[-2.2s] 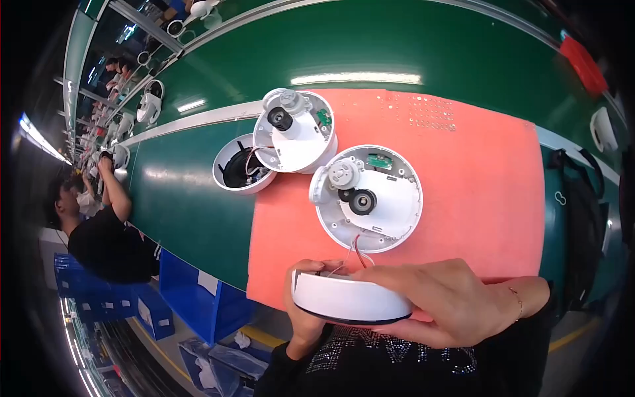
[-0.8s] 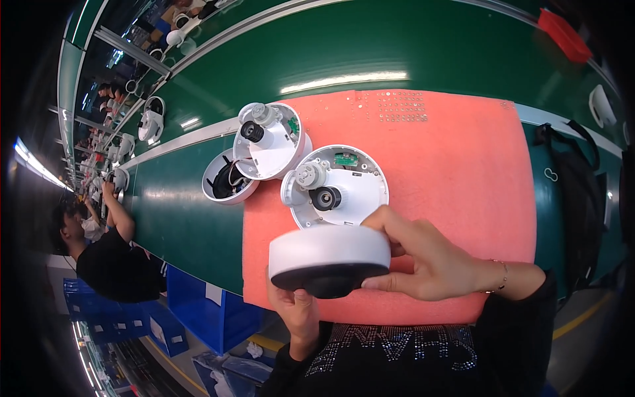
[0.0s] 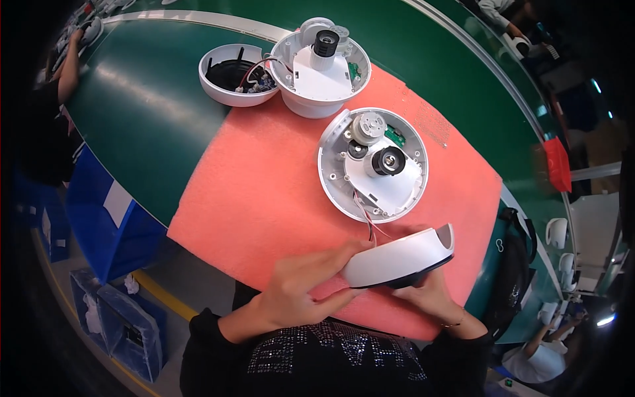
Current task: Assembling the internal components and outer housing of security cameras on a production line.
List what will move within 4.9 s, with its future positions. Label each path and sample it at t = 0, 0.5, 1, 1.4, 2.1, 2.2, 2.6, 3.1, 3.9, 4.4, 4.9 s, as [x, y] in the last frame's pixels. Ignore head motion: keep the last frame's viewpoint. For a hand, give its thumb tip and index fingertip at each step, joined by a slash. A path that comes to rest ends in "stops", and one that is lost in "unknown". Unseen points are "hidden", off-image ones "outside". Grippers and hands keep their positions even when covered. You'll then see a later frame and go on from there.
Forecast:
white camera cover with black face: [399, 259] [382, 263] [376, 268] [365, 274] [347, 258] [346, 251] [332, 220] [303, 222] [318, 237] [319, 237] [320, 247]
left hand: [357, 288]/[363, 236] [344, 282]/[361, 248] [339, 284]/[337, 249] [328, 279]/[315, 247] [314, 274]/[292, 229] [313, 270]/[289, 222] [297, 257]/[284, 209] [275, 252]/[274, 213] [304, 254]/[300, 220] [296, 246]/[279, 217] [293, 246]/[270, 223]
right hand: [383, 292]/[400, 237] [385, 292]/[391, 243] [379, 296]/[401, 235] [395, 306]/[414, 250] [385, 291]/[395, 229] [382, 285]/[399, 217] [363, 279]/[392, 192] [359, 290]/[385, 201] [384, 258]/[405, 212] [389, 258]/[407, 215] [392, 266]/[408, 219]

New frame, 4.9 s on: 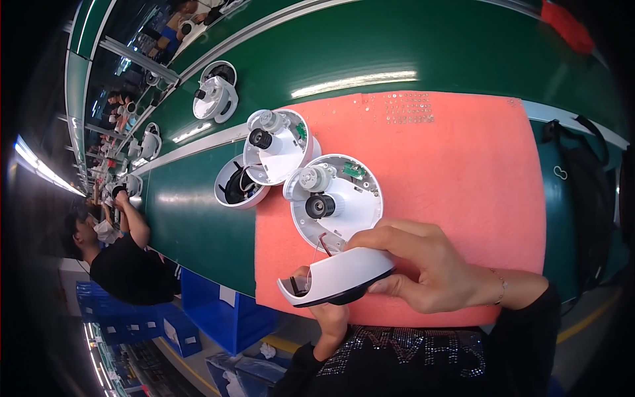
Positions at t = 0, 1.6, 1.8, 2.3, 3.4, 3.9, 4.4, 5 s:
white camera cover with black face: [336, 278] [331, 268] [326, 263] [323, 252] [314, 272] [320, 272] [322, 260] [335, 256]
left hand: [338, 279]/[318, 268] [324, 282]/[295, 255] [318, 282]/[289, 254] [316, 284]/[296, 250] [314, 292]/[295, 261] [324, 294]/[295, 264] [319, 293]/[299, 260] [342, 291]/[314, 263]
right hand: [373, 281]/[353, 245] [369, 279]/[351, 234] [363, 279]/[344, 231] [361, 276]/[346, 212] [352, 302]/[344, 244] [361, 278]/[349, 238] [355, 268]/[352, 232] [363, 262]/[361, 226]

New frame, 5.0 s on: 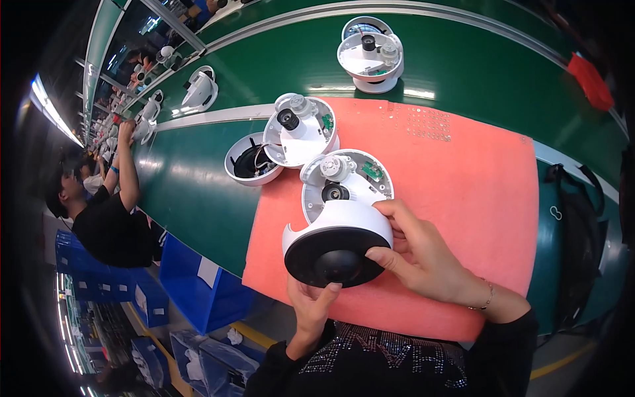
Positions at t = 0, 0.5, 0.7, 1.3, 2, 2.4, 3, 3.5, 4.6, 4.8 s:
white camera cover with black face: [337, 245] [346, 211] [358, 216] [396, 267] [411, 260] [408, 260] [402, 258] [374, 230] [187, 197] [194, 189]
white camera body with lens: [347, 184] [347, 184] [347, 184] [347, 184] [347, 184] [347, 184] [347, 184] [347, 184] [215, 203] [217, 203]
left hand: [337, 282]/[312, 251] [313, 253]/[332, 236] [325, 264]/[332, 242] [354, 288]/[340, 258] [367, 283]/[352, 258] [367, 288]/[353, 259] [370, 284]/[348, 257] [342, 266]/[326, 233] [193, 213]/[204, 202] [190, 207]/[200, 198]
right hand: [368, 254]/[370, 220] [358, 186]/[360, 184] [372, 214]/[367, 182] [420, 273]/[406, 241] [420, 259]/[428, 216] [405, 284]/[410, 222] [397, 282]/[411, 224] [412, 249]/[401, 174] [224, 216]/[237, 183] [274, 223]/[273, 201]

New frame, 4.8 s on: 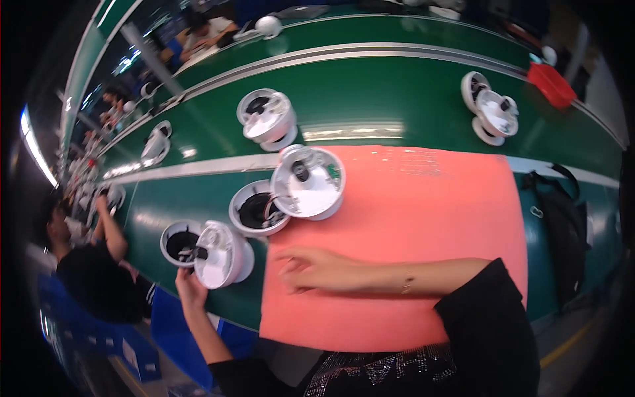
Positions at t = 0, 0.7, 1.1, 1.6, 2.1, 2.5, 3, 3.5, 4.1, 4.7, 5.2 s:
white camera cover with black face: [475, 89] [475, 89] [377, 259] [369, 325] [482, 300] [463, 253] [458, 244] [459, 241] [454, 239] [477, 242] [408, 130]
white camera body with lens: [495, 116] [501, 112] [454, 197] [445, 253] [445, 253] [430, 241] [426, 236] [436, 244] [436, 245] [447, 211] [429, 85]
left hand: [182, 262]/[192, 252] [202, 303]/[208, 292] [348, 272]/[403, 260] [321, 332]/[346, 281] [428, 355]/[419, 285] [424, 275]/[413, 267] [441, 287]/[404, 258] [438, 269]/[386, 270] [430, 272]/[383, 267] [441, 274]/[413, 196] [325, 137]/[344, 93]
right hand: [289, 272]/[281, 251] [509, 123]/[510, 119] [484, 195]/[463, 157] [475, 259]/[474, 194] [507, 327]/[519, 284] [488, 246]/[473, 212] [473, 244]/[467, 226] [453, 223]/[465, 226] [466, 249]/[457, 208] [459, 247]/[452, 184] [417, 185]/[464, 75]

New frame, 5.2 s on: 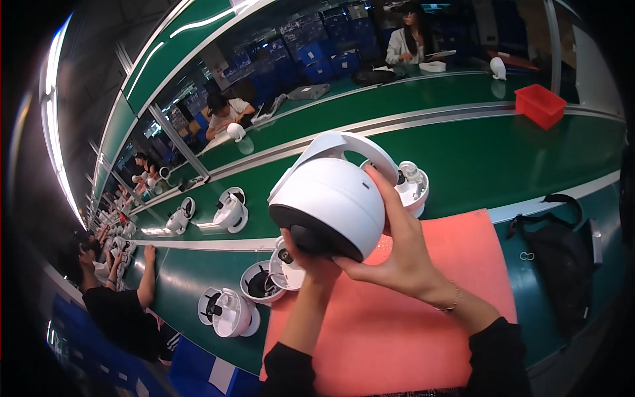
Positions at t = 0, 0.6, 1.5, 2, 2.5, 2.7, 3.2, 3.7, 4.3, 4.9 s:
white camera cover with black face: [319, 226] [371, 167] [349, 177] [352, 183] stops
white camera body with lens: [335, 189] [359, 174] [352, 195] stops
white camera cover with black face: [311, 186] [311, 186] [311, 186] [367, 285] [363, 342] [365, 347] [363, 349] [366, 350] [393, 330] [425, 346]
white camera body with lens: [410, 190] [410, 190] [445, 175] [429, 223] [400, 283] stops
left hand: [282, 232]/[306, 193] [374, 193]/[343, 175] [338, 187]/[343, 196] [329, 266]/[372, 266] [316, 336]/[352, 323] [320, 340]/[356, 326] [329, 350]/[358, 327] [329, 344]/[357, 310] [360, 357]/[358, 307] [390, 360]/[395, 332]
right hand: [343, 261]/[370, 168] [398, 170]/[384, 170] [460, 177]/[457, 172] [454, 211]/[439, 193] [434, 282]/[424, 248] [386, 319]/[375, 286] [366, 318]/[365, 306] [365, 329]/[358, 306] [397, 365]/[390, 313] [444, 356]/[446, 310]

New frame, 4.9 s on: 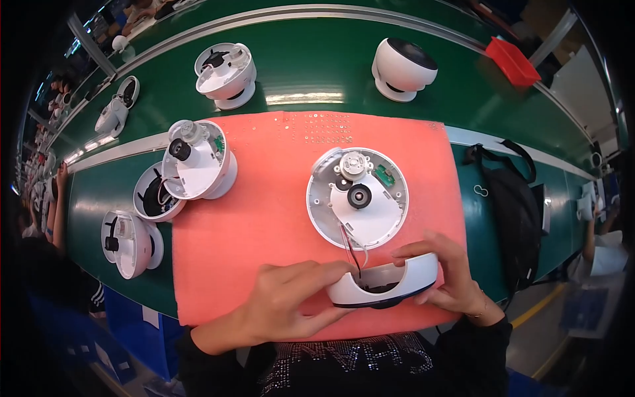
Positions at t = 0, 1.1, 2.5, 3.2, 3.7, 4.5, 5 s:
white camera cover with black face: [383, 283] [376, 278] [378, 212] [382, 231] [368, 276] [377, 226] [368, 203]
left hand: [342, 303]/[349, 268] [345, 303]/[332, 273] [369, 239]/[351, 218] [358, 277]/[338, 237] [338, 296]/[323, 254] [363, 265]/[336, 248] [350, 222]/[315, 247]
right hand: [408, 298]/[413, 240] [408, 295]/[407, 244] [408, 265]/[401, 176] [381, 290]/[430, 182] [380, 299]/[413, 249] [402, 211]/[399, 191] [371, 144]/[400, 170]

